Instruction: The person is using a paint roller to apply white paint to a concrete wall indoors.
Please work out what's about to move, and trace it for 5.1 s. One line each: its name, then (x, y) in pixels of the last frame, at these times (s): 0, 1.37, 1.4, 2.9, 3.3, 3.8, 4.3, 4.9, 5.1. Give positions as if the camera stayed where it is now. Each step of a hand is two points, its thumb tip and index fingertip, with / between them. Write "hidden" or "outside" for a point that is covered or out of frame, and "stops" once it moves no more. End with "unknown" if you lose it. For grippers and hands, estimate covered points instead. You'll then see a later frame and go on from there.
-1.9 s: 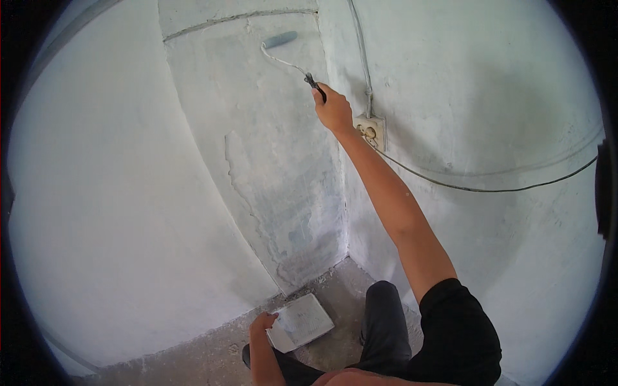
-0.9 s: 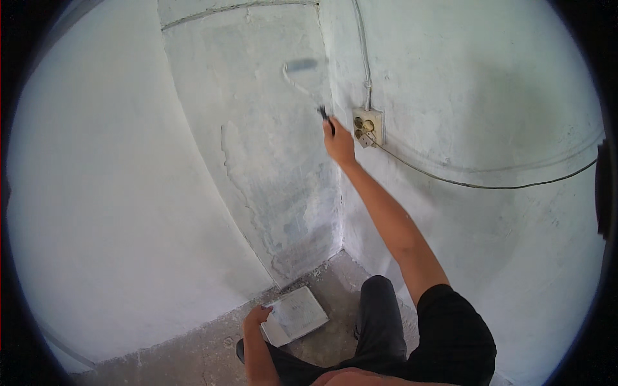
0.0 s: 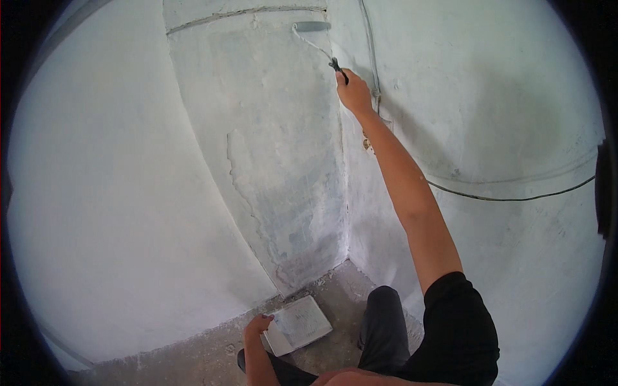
small paint roller with black handle: (325, 54) (305, 67) (304, 65) (272, 66) (253, 78) (244, 90) (242, 93) (207, 75) (229, 133)
right hand: (339, 76)/(341, 74) (325, 86)/(327, 83) (321, 84)/(324, 80) (286, 91)/(290, 88) (273, 105)/(277, 100) (256, 117)/(263, 109) (254, 121)/(259, 116) (220, 107)/(229, 102) (243, 168)/(250, 157)

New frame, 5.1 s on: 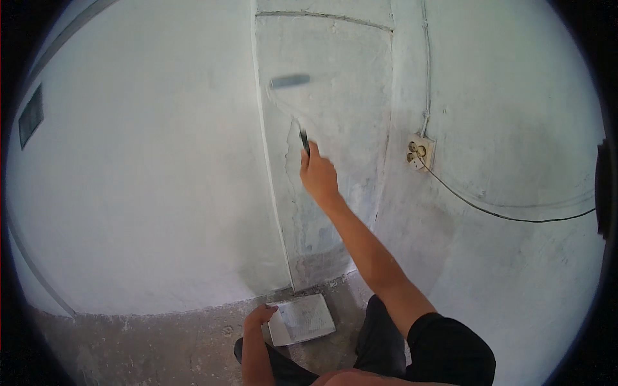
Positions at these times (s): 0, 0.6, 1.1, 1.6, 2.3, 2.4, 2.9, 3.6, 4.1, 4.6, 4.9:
small paint roller with black handle: (296, 119) (294, 84) (323, 183) (331, 242) (351, 234) (352, 234) (352, 234) (351, 235) stops
right hand: (304, 153)/(310, 144) (302, 117)/(308, 112) (334, 211)/(337, 202) (344, 263)/(343, 259) (350, 257)/(349, 255) stops

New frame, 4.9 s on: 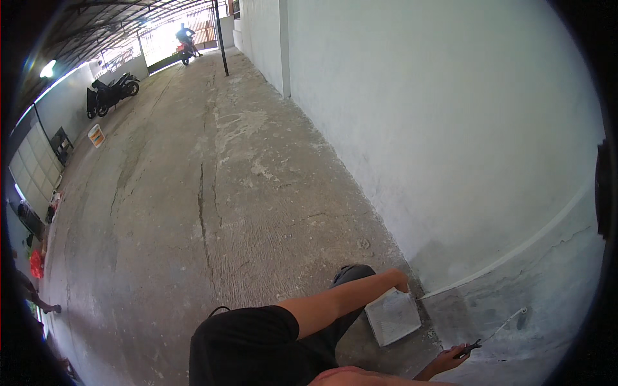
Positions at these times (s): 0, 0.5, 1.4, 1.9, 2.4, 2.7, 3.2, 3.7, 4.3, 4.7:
small paint roller with black handle: (490, 336) (490, 336) (554, 252) (567, 236) (550, 262) hidden (553, 249) (487, 310) (480, 327) (477, 325)
left hand: (406, 293)/(399, 287) (404, 292)/(399, 287) (400, 284)/(393, 275) (398, 279)/(387, 274) (398, 281)/(390, 275) (399, 282)/(391, 274) (398, 285)/(391, 278) (405, 284)/(399, 276) (401, 285)/(395, 277) (395, 285)/(390, 277)
right hand: (465, 344)/(467, 343) (466, 346)/(467, 343) (532, 282)/(542, 277) (544, 266)/(551, 263) (522, 290)/(530, 286) unknown

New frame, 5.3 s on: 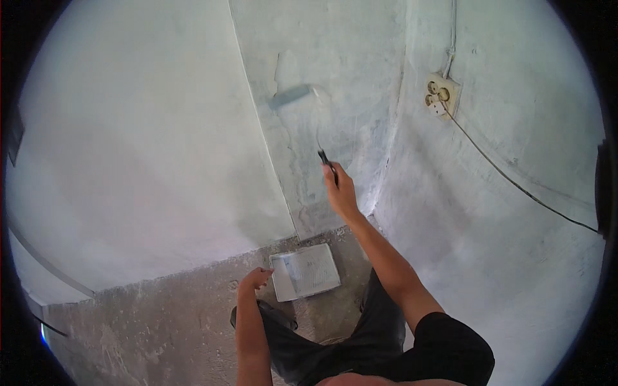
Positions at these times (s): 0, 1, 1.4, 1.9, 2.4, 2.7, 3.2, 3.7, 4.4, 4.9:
small paint roller with black handle: (318, 139) (289, 142) (306, 209) (306, 198) (303, 207) (312, 222) (321, 211) (326, 226) (336, 219) (347, 218)
right hand: (326, 168)/(325, 167) (300, 177)/(301, 177) (312, 230)/(313, 228) (313, 222)/(314, 221) (312, 230)/(315, 231) (320, 240)/(323, 242) (327, 231)/(328, 234) (332, 243)/(336, 245) (341, 235)/(344, 237) (351, 234)/(353, 235)

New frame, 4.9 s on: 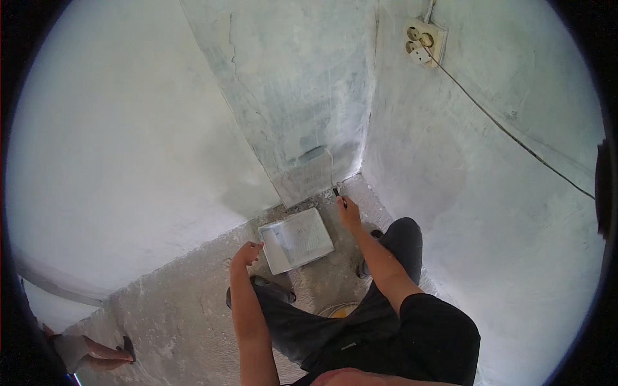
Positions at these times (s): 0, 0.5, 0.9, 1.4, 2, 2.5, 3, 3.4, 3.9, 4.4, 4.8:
small paint roller with black handle: (332, 180) (328, 176) (330, 180) (326, 172) (334, 145) (337, 167) (338, 190) (316, 228) (295, 243) (291, 246) (287, 248)
right hand: (338, 197)/(340, 198) (336, 192)/(337, 195) (338, 194)/(339, 198) (332, 190)/(333, 193) (340, 168)/(336, 173) (344, 183)/(344, 187) (345, 197)/(349, 202) (328, 228)/(333, 224) (305, 241)/(310, 235) (297, 243)/(302, 238) (295, 246)/(299, 240)

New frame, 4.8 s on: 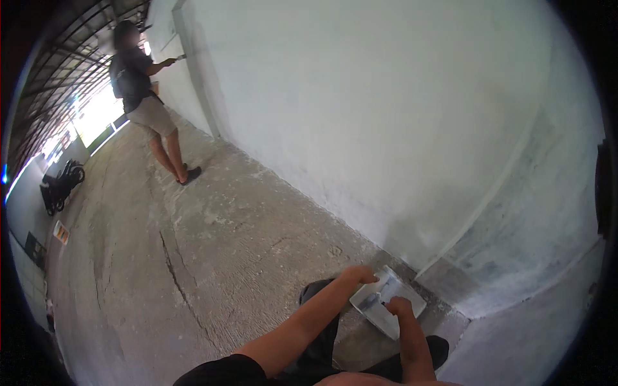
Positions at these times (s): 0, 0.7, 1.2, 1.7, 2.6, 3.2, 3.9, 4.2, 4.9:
left hand: (378, 282)/(368, 278) (373, 281)/(364, 276) (374, 279)/(362, 276) (374, 279)/(365, 274) (361, 278)/(352, 274) stops
right hand: (386, 307)/(392, 307) (385, 306)/(388, 304) (385, 303)/(387, 303) (385, 303)/(387, 302) (397, 313)/(400, 313) (390, 309)/(392, 309) (397, 311)/(399, 309) (394, 310)/(395, 308) (391, 302)/(392, 301)

